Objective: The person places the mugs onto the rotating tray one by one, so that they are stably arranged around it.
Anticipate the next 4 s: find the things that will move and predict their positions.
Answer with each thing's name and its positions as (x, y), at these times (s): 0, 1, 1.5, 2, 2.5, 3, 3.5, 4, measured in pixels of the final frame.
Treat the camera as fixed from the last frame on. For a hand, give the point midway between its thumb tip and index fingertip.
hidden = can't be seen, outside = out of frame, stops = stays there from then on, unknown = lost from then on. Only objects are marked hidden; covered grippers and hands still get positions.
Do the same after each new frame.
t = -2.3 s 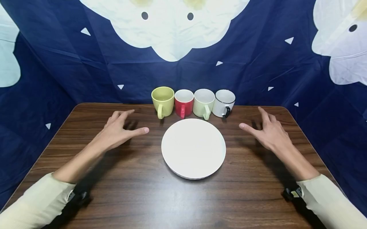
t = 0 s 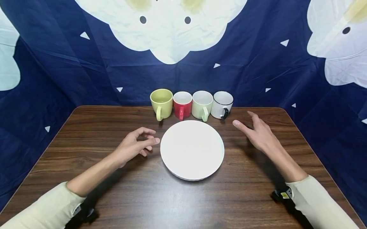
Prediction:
left hand: (151, 137) (156, 140) (159, 143) stops
right hand: (239, 115) (231, 114) (228, 113) (226, 113) (225, 113) (222, 112) stops

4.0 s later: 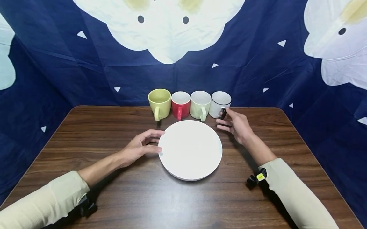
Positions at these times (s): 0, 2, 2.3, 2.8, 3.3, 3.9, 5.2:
white mug with black rim and handle: (220, 104) (223, 105) (226, 105) (230, 107) (230, 110) (231, 113) (222, 116)
right hand: (218, 110) (226, 112) (230, 112) (236, 115) (239, 119) (240, 122) (235, 126)

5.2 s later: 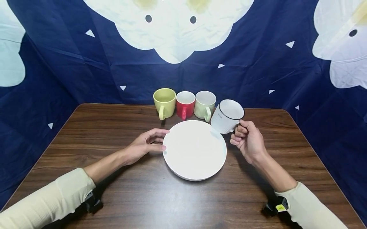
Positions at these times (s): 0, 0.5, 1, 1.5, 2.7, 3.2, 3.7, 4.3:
white mug with black rim and handle: (227, 116) (221, 120) (214, 123) (206, 125) (196, 127) (197, 126) stops
right hand: (240, 127) (234, 131) (225, 132) (216, 133) (204, 135) (201, 137) (203, 134) (205, 126)

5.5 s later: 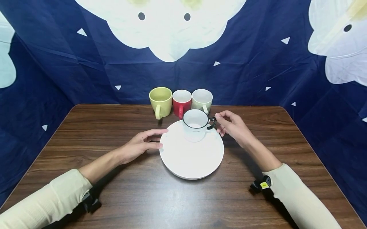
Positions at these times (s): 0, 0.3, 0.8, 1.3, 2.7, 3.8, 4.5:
white mug with black rim and handle: (196, 125) (203, 128) stops
left hand: (161, 139) (161, 138) (162, 136) (163, 134) (166, 128) (158, 130) (155, 139)
right hand: (211, 117) (216, 117) (219, 121) (222, 124) (222, 122) (216, 118) (211, 112)

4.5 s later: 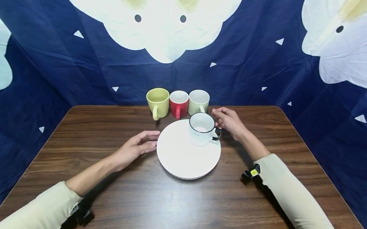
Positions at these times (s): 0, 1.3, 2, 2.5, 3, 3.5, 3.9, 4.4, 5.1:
pale green ribbed mug: (198, 102) (199, 102) (201, 104) (202, 105) (203, 106) (207, 108) (210, 110) (212, 112) (220, 115)
left hand: (153, 139) (155, 144) (155, 139) (156, 136) (157, 133) (159, 131) (161, 128) (163, 126) (164, 124)
right hand: (208, 113) (196, 113) (204, 112) (205, 112) (209, 113) (214, 115) (217, 118) (221, 121) (229, 125)

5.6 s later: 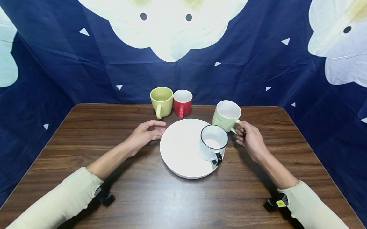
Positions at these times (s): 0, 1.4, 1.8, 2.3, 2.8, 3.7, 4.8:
pale green ribbed mug: (227, 116) (233, 122) (236, 124) (237, 127) (238, 129) (240, 133) (238, 134)
left hand: (159, 128) (157, 160) (160, 161) (158, 157) (156, 153) (157, 142) (161, 139)
right hand: (236, 127) (245, 133) (248, 135) (249, 138) (251, 141) (256, 146) (256, 149)

